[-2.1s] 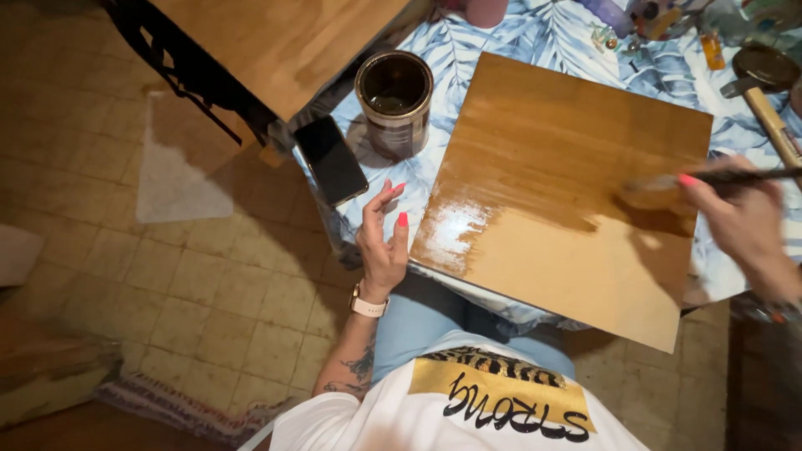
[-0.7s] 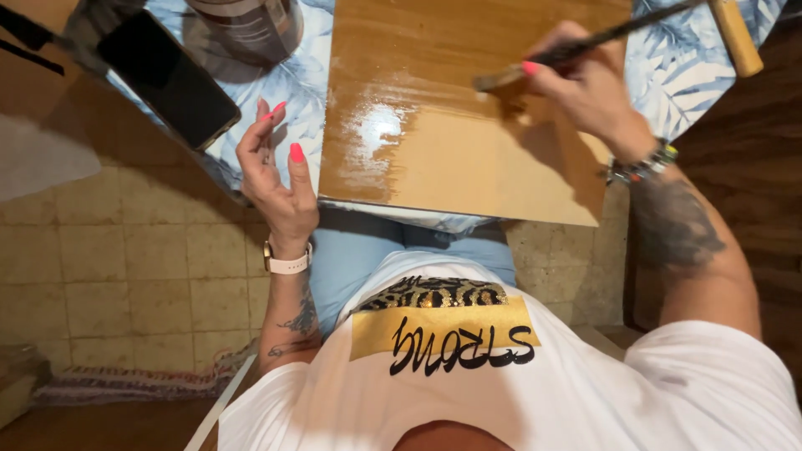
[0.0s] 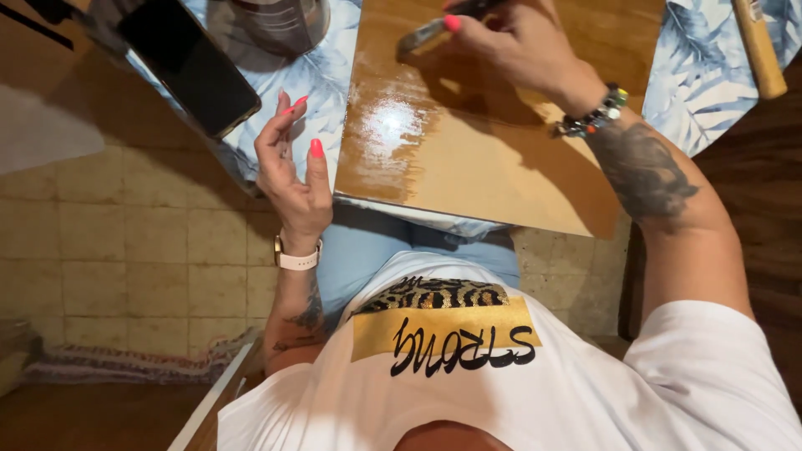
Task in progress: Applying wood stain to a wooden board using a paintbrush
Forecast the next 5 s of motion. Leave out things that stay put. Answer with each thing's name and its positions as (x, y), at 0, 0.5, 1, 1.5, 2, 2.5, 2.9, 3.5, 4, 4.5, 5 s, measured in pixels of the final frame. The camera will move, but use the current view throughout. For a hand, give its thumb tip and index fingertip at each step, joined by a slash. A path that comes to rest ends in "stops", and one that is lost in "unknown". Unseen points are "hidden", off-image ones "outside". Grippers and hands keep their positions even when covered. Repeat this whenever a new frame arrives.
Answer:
black-handled paintbrush: (474, 9) (690, 85) (414, 14) (712, 61) (721, 64) (729, 66) (519, 40) (730, 77) (765, 81) (583, 39) (661, 46)
left hand: (313, 145)/(291, 114) (313, 141)/(293, 111) (310, 143)/(290, 112) (314, 137)/(294, 107) (323, 141)/(302, 112) (329, 136)/(308, 105) (330, 137)/(308, 105) (338, 135)/(314, 103) (341, 128)/(316, 98) stops
right hand: (453, 22)/(453, 30) (657, 84)/(659, 85) (435, 10)/(439, 24) (673, 58)/(676, 58) unknown

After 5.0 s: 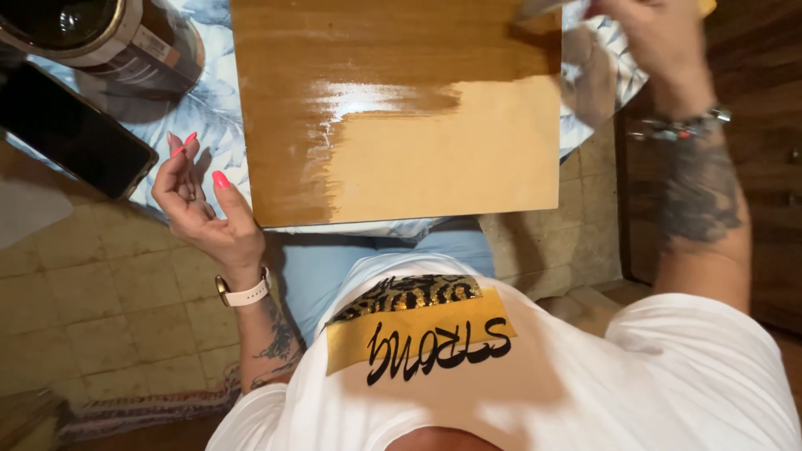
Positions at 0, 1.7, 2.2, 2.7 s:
black-handled paintbrush: (551, 5) outside outside hidden
right hand: outside/(590, 7) outside outside/(475, 6) outside

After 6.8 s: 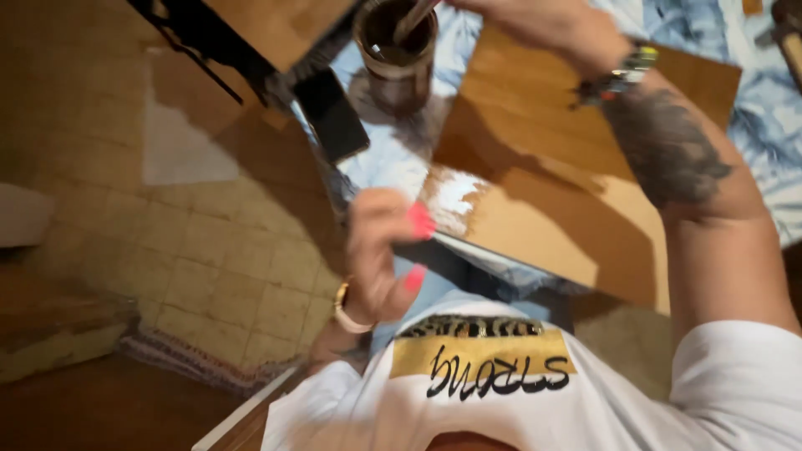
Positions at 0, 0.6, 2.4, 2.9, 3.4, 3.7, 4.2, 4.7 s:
black-handled paintbrush: (417, 13) outside hidden (747, 198) (720, 220) (786, 246) (725, 219) (673, 172)
left hand: (408, 288)/(415, 253) (432, 202)/(442, 191) (445, 215)/(453, 206) (450, 222)/(456, 219) (485, 237)/(489, 234) (487, 237)/(492, 234) stops
right hand: (495, 27)/(485, 14) (391, 58)/(427, 42) unknown

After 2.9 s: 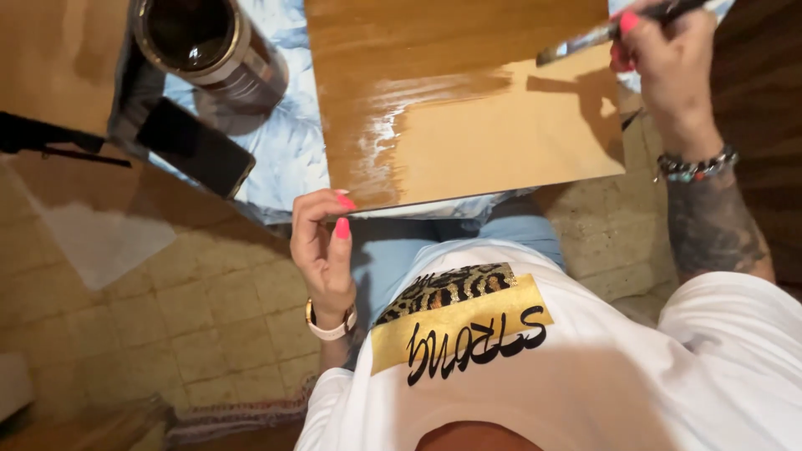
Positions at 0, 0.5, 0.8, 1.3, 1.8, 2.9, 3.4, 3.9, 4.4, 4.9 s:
black-handled paintbrush: (639, 19) (623, 55) (697, 49) (626, 52) (554, 30) (652, 37) (584, 33) (636, 29) (668, 28) (673, 26)
left hand: (340, 224)/(348, 212) (383, 221)/(389, 210) (389, 214)/(395, 206) (393, 213)/(398, 206) (387, 211)/(393, 204) (515, 216)/(533, 189) (508, 214)/(528, 189) (510, 211)/(528, 189) stops
right hand: (623, 11)/(623, 20) (612, 56)/(610, 51) (679, 53)/(669, 49) (599, 60)/(600, 54) (534, 42)/(530, 37) (631, 45)/(629, 44) (561, 43)/(561, 42) (618, 34)/(613, 30) (663, 24)/(663, 30) (670, 16)/(666, 31)

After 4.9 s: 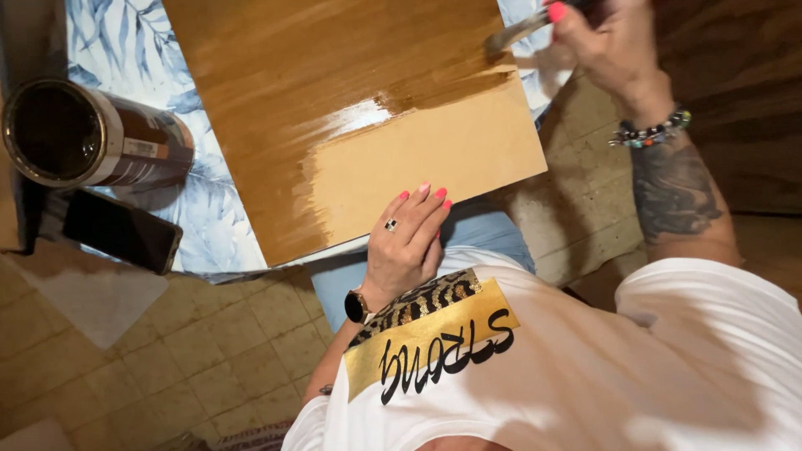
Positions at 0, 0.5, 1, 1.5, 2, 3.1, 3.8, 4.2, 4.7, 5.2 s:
black-handled paintbrush: (561, 11) (574, 12) (589, 11) (605, 10) (543, 30) (588, 32) (605, 21) (601, 18) (593, 18) (544, 18)

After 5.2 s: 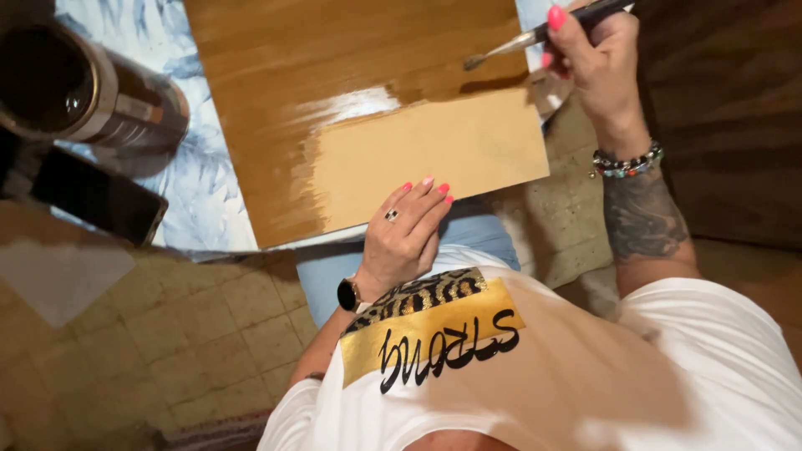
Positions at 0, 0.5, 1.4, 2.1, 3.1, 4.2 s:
black-handled paintbrush: (564, 23) (412, 59) (493, 44) (658, 27) (583, 16) (437, 35)
right hand: (548, 9)/(549, 55) (380, 87)/(381, 82) (448, 70)/(449, 64) (613, 32)/(620, 30) (552, 41)/(569, 29) (421, 54)/(465, 50)

